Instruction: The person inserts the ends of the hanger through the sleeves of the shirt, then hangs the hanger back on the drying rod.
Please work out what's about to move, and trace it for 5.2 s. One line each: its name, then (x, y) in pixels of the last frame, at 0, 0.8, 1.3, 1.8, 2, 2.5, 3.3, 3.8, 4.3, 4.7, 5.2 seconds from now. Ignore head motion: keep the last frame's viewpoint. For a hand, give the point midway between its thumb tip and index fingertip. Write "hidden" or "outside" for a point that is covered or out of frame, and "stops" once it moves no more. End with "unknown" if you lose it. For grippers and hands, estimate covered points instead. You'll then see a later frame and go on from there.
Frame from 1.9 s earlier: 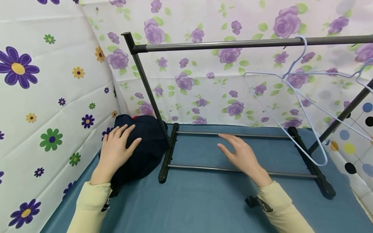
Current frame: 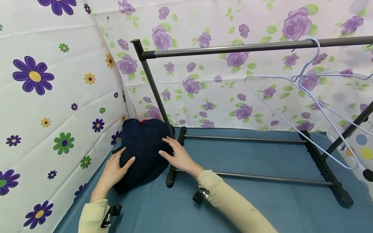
navy blue shirt: (143, 152) (143, 151) (143, 152) (143, 152) (143, 152) (141, 152) (139, 143) (148, 134) (164, 124) (187, 116) (214, 102)
left hand: (129, 151) (135, 153) (136, 154) (134, 159) (135, 159) (135, 159) (127, 143) (136, 138) (153, 127) (178, 118) (200, 104)
right hand: (160, 144) (154, 146) (157, 147) (157, 151) (154, 152) (145, 155) (149, 146) (158, 141) (173, 130) (194, 122) (218, 111)

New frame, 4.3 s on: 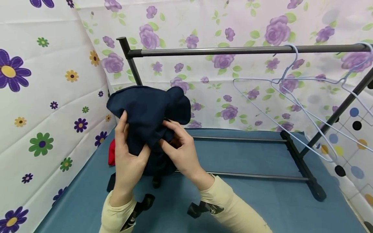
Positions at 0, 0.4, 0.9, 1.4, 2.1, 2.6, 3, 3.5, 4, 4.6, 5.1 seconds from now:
navy blue shirt: (149, 123) (173, 115) (200, 102) (214, 84) (209, 116) (205, 138) (201, 149) (199, 155) stops
left hand: (139, 127) (164, 118) (186, 103) (195, 98) (197, 117) (196, 130) (196, 142) (192, 150) (190, 152) (170, 148) (178, 162)
right hand: (159, 130) (180, 121) (204, 110) (217, 107) (210, 123) (206, 136) (206, 147) (205, 158) (207, 160) (222, 159) (217, 168)

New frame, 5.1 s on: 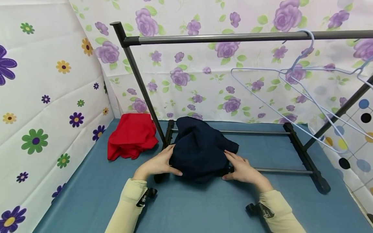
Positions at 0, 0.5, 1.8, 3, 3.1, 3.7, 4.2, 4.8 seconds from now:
navy blue shirt: (200, 150) (200, 151) (201, 140) (205, 154) (205, 154) (204, 170) stops
left hand: (180, 157) (180, 156) (178, 136) (188, 143) (187, 141) (177, 149) (180, 175) (179, 174)
right hand: (219, 162) (216, 161) (227, 148) (226, 146) (227, 145) (218, 149) (203, 188) (203, 193)

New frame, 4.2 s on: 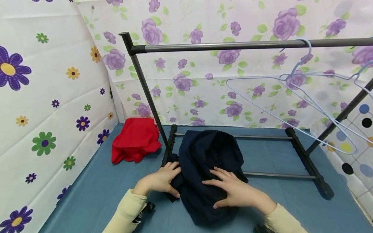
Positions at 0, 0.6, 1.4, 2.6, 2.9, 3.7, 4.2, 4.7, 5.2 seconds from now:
navy blue shirt: (207, 172) (207, 174) (207, 168) (208, 162) (207, 162) (209, 165) (209, 167) (207, 168) (209, 165)
left hand: (183, 179) (181, 177) (161, 158) (180, 158) (181, 162) (190, 152) (193, 157) (192, 156) (192, 148)
right hand: (205, 191) (205, 197) (242, 154) (249, 139) (247, 144) (239, 162) (224, 183) (233, 174) (245, 153)

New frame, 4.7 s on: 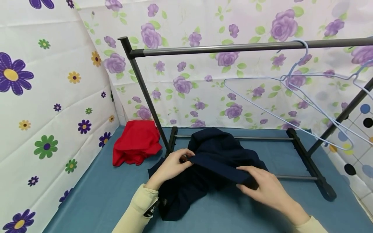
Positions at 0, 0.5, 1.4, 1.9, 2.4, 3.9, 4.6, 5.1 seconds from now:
navy blue shirt: (207, 170) (209, 167) (209, 153) (207, 150) (206, 156) (206, 170) stops
left hand: (192, 158) (191, 150) (177, 121) (171, 116) (174, 122) (185, 128) (185, 130) (183, 130)
right hand: (234, 176) (245, 154) (242, 109) (238, 105) (233, 116) (238, 122) (261, 109) (298, 92)

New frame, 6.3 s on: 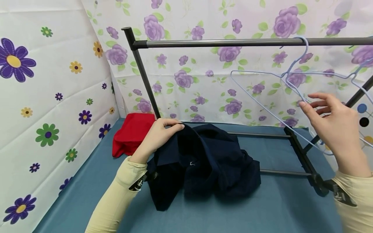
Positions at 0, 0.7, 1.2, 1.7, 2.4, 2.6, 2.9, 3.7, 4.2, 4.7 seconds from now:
light blue wire hanger: (284, 91) (284, 91) (287, 90) (299, 82) (303, 89) (302, 92) (296, 98) (267, 121) (258, 129) (247, 132)
left hand: (182, 125) (181, 127) (182, 128) (183, 127) (182, 125) (181, 124) (180, 121) stops
right hand: (301, 100) (296, 105) (299, 103) (311, 100) (318, 103) (317, 105) (313, 112) (292, 130) (287, 133) (276, 134)

